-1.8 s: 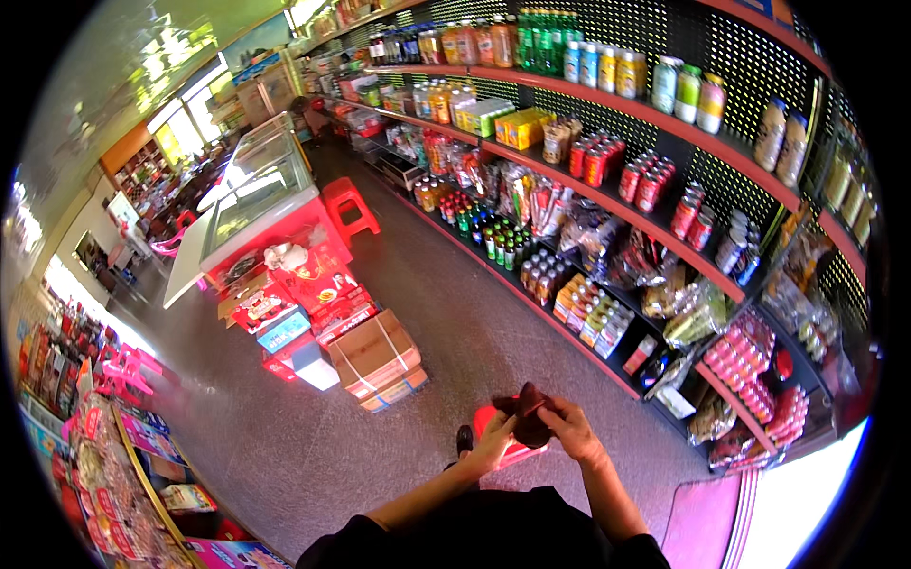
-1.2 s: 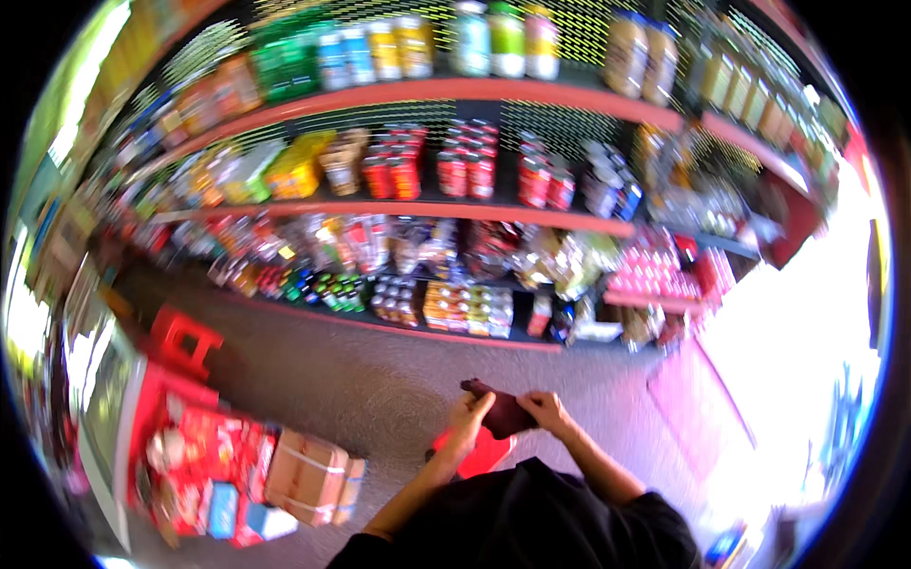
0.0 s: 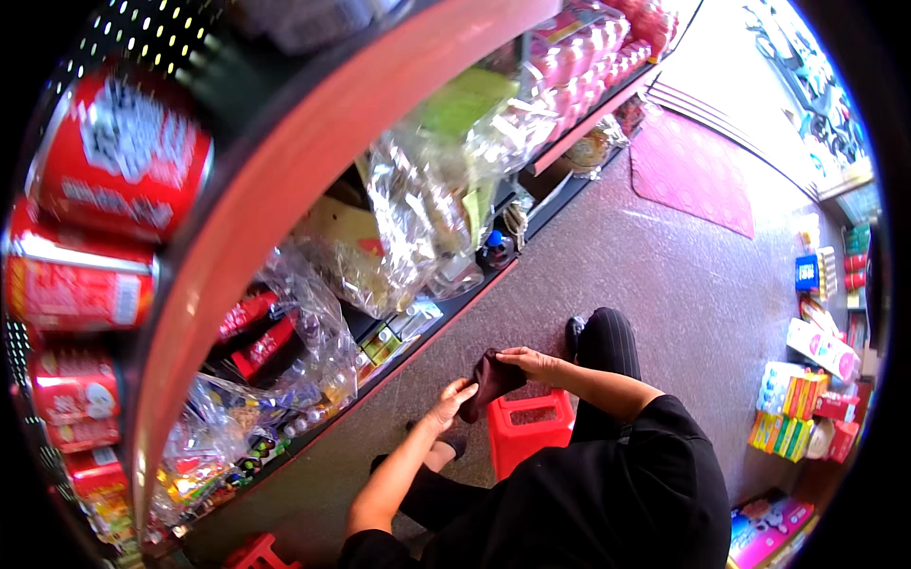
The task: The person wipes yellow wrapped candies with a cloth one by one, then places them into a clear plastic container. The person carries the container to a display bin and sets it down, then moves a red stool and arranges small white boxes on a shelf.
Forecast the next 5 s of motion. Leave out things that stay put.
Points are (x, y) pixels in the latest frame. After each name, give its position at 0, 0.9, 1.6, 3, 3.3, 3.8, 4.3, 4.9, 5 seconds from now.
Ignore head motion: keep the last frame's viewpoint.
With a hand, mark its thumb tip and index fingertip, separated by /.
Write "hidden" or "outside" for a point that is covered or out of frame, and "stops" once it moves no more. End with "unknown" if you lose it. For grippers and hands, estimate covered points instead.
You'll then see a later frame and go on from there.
dark maroon cloth: (492, 380) (474, 389) (441, 259) (457, 407) (461, 411) (454, 424) stops
pink drink carton with white top: (454, 292) (454, 292) (454, 292) (454, 292) (454, 292) (444, 279) (462, 323) (501, 375) (501, 375)
left hand: (474, 387)/(477, 384) (454, 390)/(465, 376) (419, 391)/(423, 385) (435, 389)/(459, 386) (463, 399)/(460, 396) (466, 416)/(450, 409) stops
right hand: (498, 353)/(491, 363) (474, 370)/(471, 346) (442, 282)/(439, 256) (455, 387)/(440, 375) (432, 272)/(429, 235) (441, 260)/(443, 220) (470, 296)/(456, 268) (515, 373)/(487, 358) (517, 373)/(490, 358)

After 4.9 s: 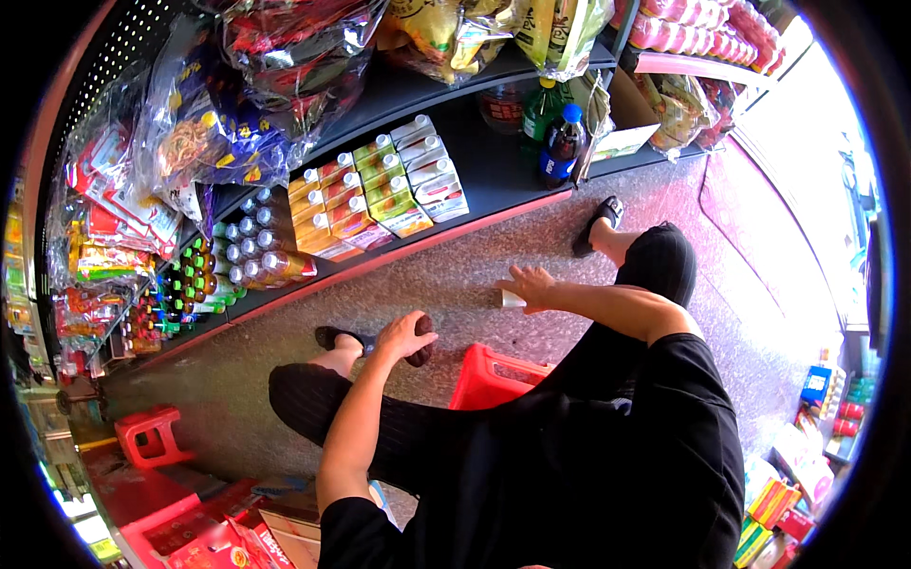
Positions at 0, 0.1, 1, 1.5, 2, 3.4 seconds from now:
dark maroon cloth: (421, 341) (425, 335) (402, 337) (394, 338) (393, 335) (398, 329)
white drink carton: (441, 191) (441, 191) (441, 191) (442, 213) (458, 294) (477, 315)
white drink carton: (424, 151) (424, 151) (424, 151) (424, 151) (424, 151) (436, 190)
left hand: (438, 337)/(425, 318) (440, 332)/(428, 313) (411, 332)/(401, 310) (407, 333)/(396, 315) (404, 330)/(392, 313) (409, 324)/(398, 307)
right hand: (523, 313)/(499, 282) (526, 315)/(502, 283) (448, 211)/(425, 172) (459, 226)/(441, 197) (466, 307)/(451, 279) (454, 198)/(436, 172)

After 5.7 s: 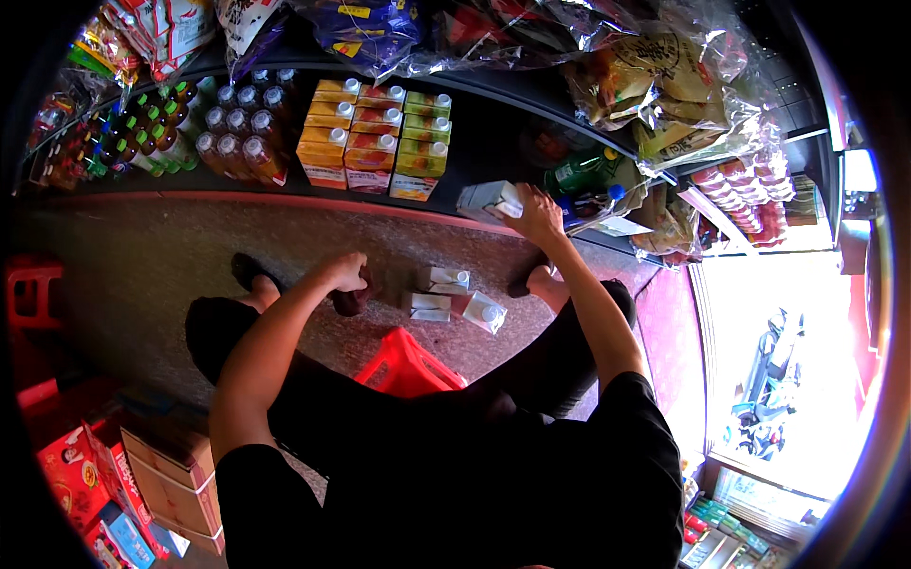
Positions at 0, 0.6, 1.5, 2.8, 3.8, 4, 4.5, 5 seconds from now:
dark maroon cloth: (352, 293) (364, 281) (366, 283) hidden (333, 229) (336, 237) (350, 233) (344, 236)
white drink carton: (488, 201) (453, 248) stops
green juice carton: (419, 169) (419, 169) (419, 169) (410, 167) (376, 278) (380, 283) (394, 279) (394, 279)
green juice carton: (426, 128) (426, 128) (426, 128) (426, 128) (426, 128) (426, 128) (421, 142) (415, 157)
left hand: (365, 286)/(363, 268) (384, 270)/(377, 255) (382, 276)/(376, 258) (357, 238)/(350, 217) (337, 223)/(331, 205) (342, 226)/(335, 211) (356, 227)/(349, 206) (351, 226)/(344, 204)
right hand: (506, 215)/(517, 187) (464, 261)/(461, 233) (461, 319)/(476, 280) (421, 194)/(416, 149) (386, 288)/(381, 264) (387, 296)/(384, 272) (423, 152)/(424, 115) (417, 181)/(420, 148)

